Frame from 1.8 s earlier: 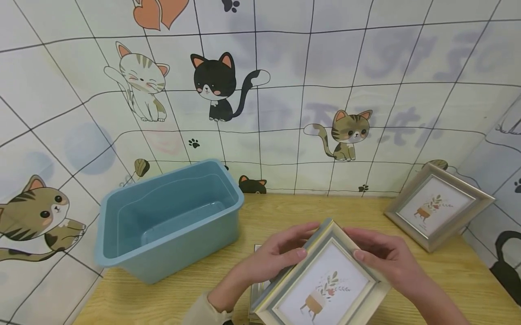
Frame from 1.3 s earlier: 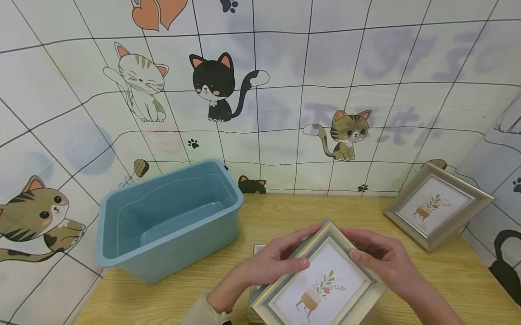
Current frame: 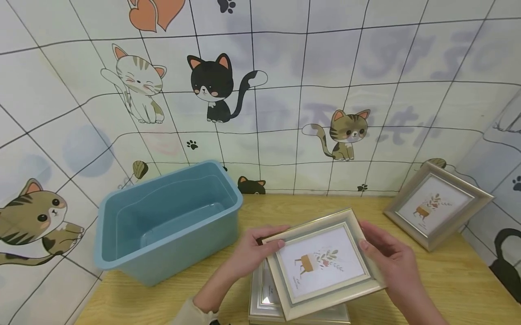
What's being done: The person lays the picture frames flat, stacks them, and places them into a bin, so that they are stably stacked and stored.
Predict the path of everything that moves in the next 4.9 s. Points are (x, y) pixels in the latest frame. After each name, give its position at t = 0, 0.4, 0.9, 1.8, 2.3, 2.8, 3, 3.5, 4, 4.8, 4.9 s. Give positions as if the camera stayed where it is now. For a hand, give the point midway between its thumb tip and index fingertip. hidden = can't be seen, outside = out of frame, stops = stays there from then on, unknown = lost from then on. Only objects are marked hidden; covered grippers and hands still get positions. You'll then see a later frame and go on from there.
cream and gold picture frame: (322, 263) (310, 263) (299, 273) stops
left hand: (291, 236) (280, 230) (276, 238) stops
right hand: (363, 232) (349, 241) (338, 257) (339, 266) (340, 267) (343, 263) (355, 252) (436, 190) (473, 173) (461, 177) (459, 178)

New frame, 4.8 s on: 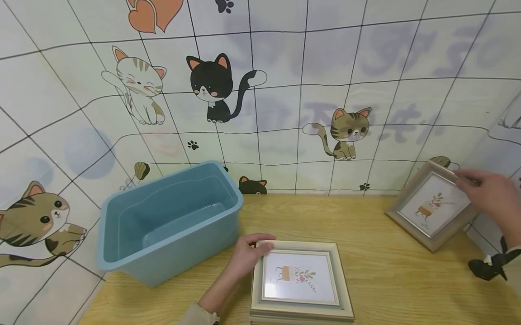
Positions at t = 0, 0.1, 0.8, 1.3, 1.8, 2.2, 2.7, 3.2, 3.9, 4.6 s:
silver picture frame: (436, 206) (433, 207) (425, 208) (387, 220) (344, 251) (322, 274) (318, 280) (321, 283) (332, 270) (330, 251)
left hand: (278, 241) (277, 242) (277, 242) (283, 224) (298, 227) (304, 229) (313, 245) (314, 250) (309, 254) (295, 239)
right hand: (465, 175) (463, 176) (474, 182) (439, 194) (390, 212) (362, 229) (357, 235) (361, 238) (378, 233) (383, 226)

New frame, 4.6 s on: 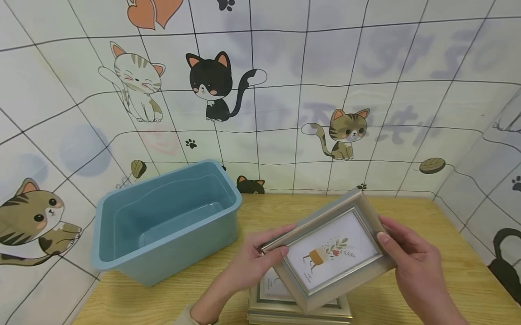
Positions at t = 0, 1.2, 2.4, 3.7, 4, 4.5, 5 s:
silver picture frame: (330, 251) (298, 269) stops
left hand: (295, 239) (273, 233) (272, 236) (244, 231) (172, 224) (85, 226) (102, 226)
right hand: (382, 226) (344, 263) (341, 267) (331, 209) (291, 197) (229, 188) (220, 184)

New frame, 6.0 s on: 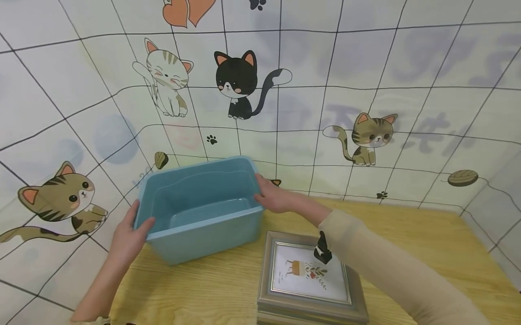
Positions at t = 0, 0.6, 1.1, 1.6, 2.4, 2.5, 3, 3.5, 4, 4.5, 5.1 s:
blue plastic bin: (203, 209) (229, 205) (247, 201) (270, 200) (291, 199) (294, 198) (304, 198) (310, 198) stops
left hand: (146, 208) (178, 200) (196, 196) (218, 191) (241, 186) (243, 186) (253, 184) (259, 183) (259, 183) (261, 203) (271, 251)
right hand: (258, 183) (286, 182) (303, 183) (326, 185) (349, 186) (351, 186) (362, 188) (370, 189) (370, 189) (408, 211) (364, 259)

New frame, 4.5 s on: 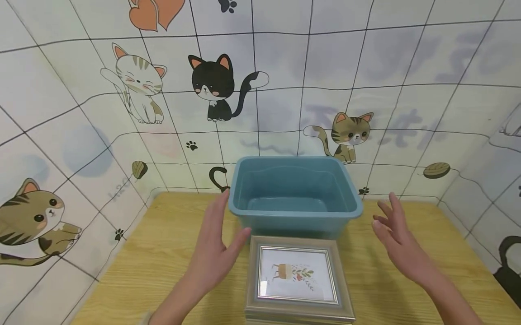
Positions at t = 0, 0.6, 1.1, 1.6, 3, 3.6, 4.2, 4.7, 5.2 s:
left hand: (242, 209) (256, 256) (256, 250) (260, 254) (260, 255) (260, 259) (257, 263) (260, 256) (262, 250)
right hand: (386, 207) (347, 257) (340, 257) (337, 261) (337, 263) (338, 264) (341, 266) (343, 257) (349, 253)

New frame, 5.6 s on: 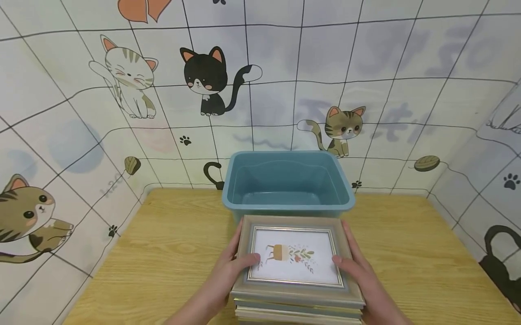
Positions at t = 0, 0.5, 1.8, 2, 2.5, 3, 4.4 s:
silver picture frame: (294, 256) (292, 240) (295, 183) (293, 180) (294, 167) (287, 158) (281, 157)
stack of picture frames: (297, 313) (297, 305) (300, 247) (297, 244) (296, 228) (289, 206) (282, 191)
left hand: (254, 235) (247, 221) (247, 166) (244, 163) (246, 150) (251, 144) (254, 146)
right hand: (344, 234) (344, 215) (351, 158) (349, 155) (349, 140) (335, 140) (318, 145)

